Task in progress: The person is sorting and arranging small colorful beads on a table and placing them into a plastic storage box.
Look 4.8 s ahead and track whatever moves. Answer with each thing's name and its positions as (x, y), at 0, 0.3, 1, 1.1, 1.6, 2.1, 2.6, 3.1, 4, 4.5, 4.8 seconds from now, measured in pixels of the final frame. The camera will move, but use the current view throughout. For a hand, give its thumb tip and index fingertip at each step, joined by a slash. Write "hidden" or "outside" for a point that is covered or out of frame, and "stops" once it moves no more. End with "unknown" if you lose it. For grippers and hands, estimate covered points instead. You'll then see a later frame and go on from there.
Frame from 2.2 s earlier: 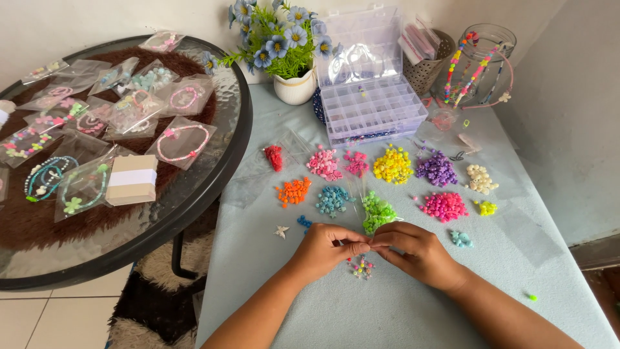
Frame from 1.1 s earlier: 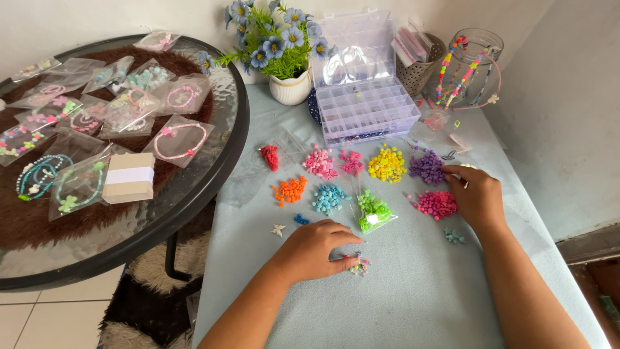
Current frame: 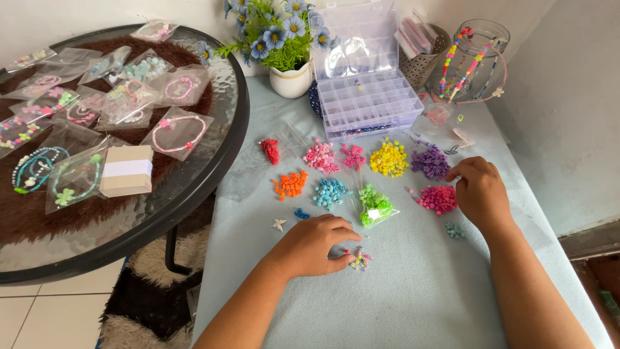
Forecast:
left hand: (350, 258)/(357, 240) (351, 258)/(356, 240) (351, 258)/(356, 241) (350, 257)/(356, 240) (350, 258)/(356, 240) (344, 264)/(354, 244) (342, 254)/(347, 244) (342, 258)/(344, 250) (346, 242)/(348, 237) (356, 230)/(354, 229) (355, 231)/(357, 225)
right hand: (465, 177)/(449, 181) (465, 177)/(445, 178) (453, 184)/(432, 185) (450, 187)/(429, 184) (445, 193)/(425, 189) (423, 200)/(408, 193) (380, 252)/(371, 248) (370, 258)/(360, 254) (371, 261)/(364, 254) (363, 234)/(358, 226) (367, 224)/(362, 219)

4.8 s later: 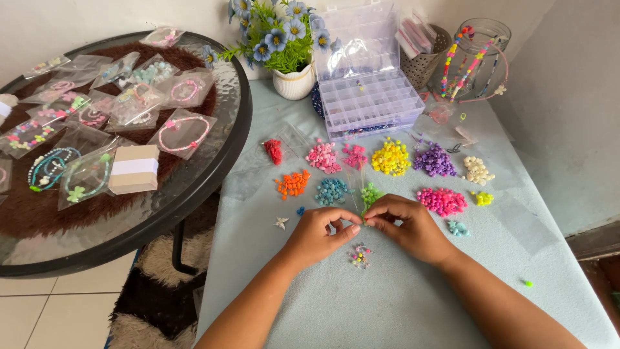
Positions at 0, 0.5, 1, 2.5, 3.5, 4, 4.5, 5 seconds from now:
left hand: (357, 229)/(358, 223) (357, 252)/(361, 244) (351, 253)/(358, 245) (357, 258)/(358, 253) (355, 258)/(360, 250) (354, 257)/(359, 252) (348, 249)/(354, 246) (343, 247)/(349, 242)
right hand: (369, 221)/(364, 217) (402, 196)/(393, 191) (443, 192)/(430, 188) (376, 241)/(369, 234) (416, 194)/(410, 187) (429, 200)/(420, 194) (429, 200)/(421, 192) (376, 256)/(365, 254)

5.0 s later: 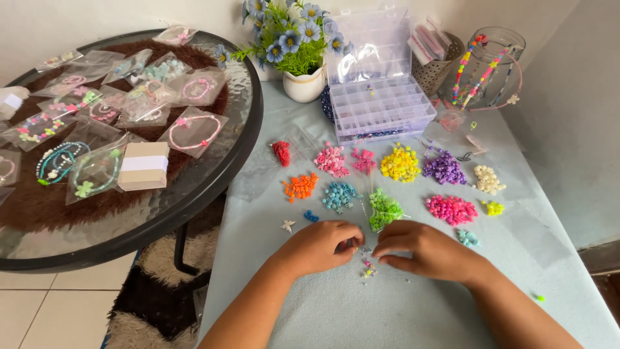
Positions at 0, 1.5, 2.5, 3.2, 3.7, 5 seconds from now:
left hand: (351, 250)/(357, 246) (366, 234)/(363, 227) (359, 268)/(363, 254) (357, 276)/(353, 255) (357, 276)/(353, 254) (356, 266)/(356, 252)
right hand: (385, 261)/(373, 259) (372, 239)/(370, 230) (422, 192)/(420, 185) (368, 269)/(362, 272) (369, 266)/(360, 267) (477, 183)/(466, 178)

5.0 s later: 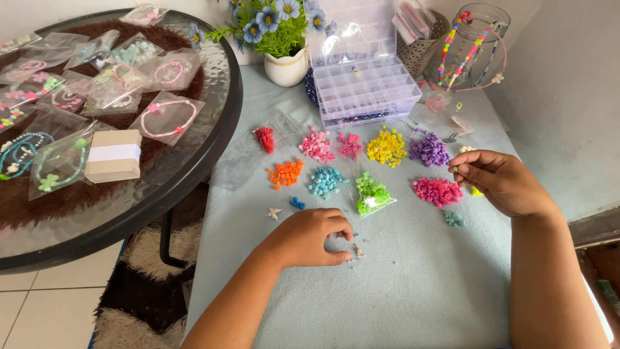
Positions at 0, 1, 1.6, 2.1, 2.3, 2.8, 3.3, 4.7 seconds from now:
left hand: (345, 256)/(345, 243) (341, 242)/(350, 237) (341, 243)/(350, 238) (340, 243)/(351, 238) (339, 245)/(350, 239) (342, 241)/(356, 233) (348, 233)/(360, 220) (342, 244)/(355, 231)
right hand: (465, 169)/(454, 164) (474, 161)/(465, 154) (482, 178)/(477, 174) (486, 181)/(470, 185) (487, 181)/(471, 184) (451, 179)/(444, 169) (414, 175)/(407, 165) (381, 233)/(369, 229)

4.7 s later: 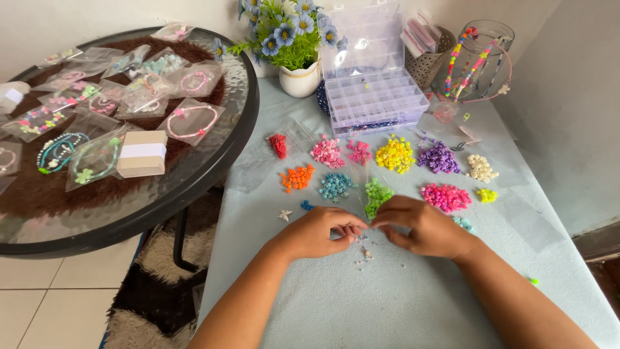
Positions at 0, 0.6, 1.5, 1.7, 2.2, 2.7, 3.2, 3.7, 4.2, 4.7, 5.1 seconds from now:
left hand: (350, 240)/(362, 228) (349, 253)/(352, 245) (353, 239)/(359, 237) (355, 243)/(360, 240) (359, 264)/(361, 241) (355, 272)/(354, 244) (345, 252)/(358, 239) (347, 249)/(354, 235) (350, 252)/(357, 241) (353, 251)/(356, 247) (352, 251)/(358, 247)
right hand: (387, 230)/(376, 227) (373, 254)/(362, 252) (383, 278)/(372, 279) (377, 278)/(361, 277) (388, 274)/(376, 266) (380, 262)/(372, 262) (381, 263)/(367, 263) (377, 241)/(369, 236) (374, 238)/(370, 238) (373, 241)/(368, 237) (369, 242)/(365, 239)

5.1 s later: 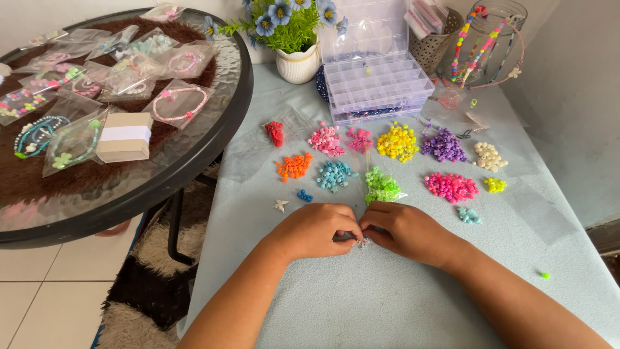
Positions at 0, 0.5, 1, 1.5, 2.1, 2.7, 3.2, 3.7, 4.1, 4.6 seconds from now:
clear plastic compartment box with open lid: (372, 65) (372, 65) (375, 64) (383, 66) (446, 61) (323, 207) (301, 239) stops
left hand: (351, 243)/(357, 238) (360, 228)/(356, 228) (358, 116)/(356, 107) (350, 102)/(355, 98) (387, 124)/(378, 133) (277, 303)/(276, 297) (279, 323)/(278, 317) (277, 318)/(277, 308) (288, 249)/(290, 237) (284, 243)/(289, 239)
right hand: (369, 234)/(365, 231) (371, 233)/(372, 233) (377, 230)/(376, 231) (379, 232)/(380, 232) (380, 230)/(377, 229) (396, 190)/(388, 193) (386, 200)/(380, 201) (376, 269)/(371, 269) (376, 275)/(357, 278) (373, 274)/(358, 280)

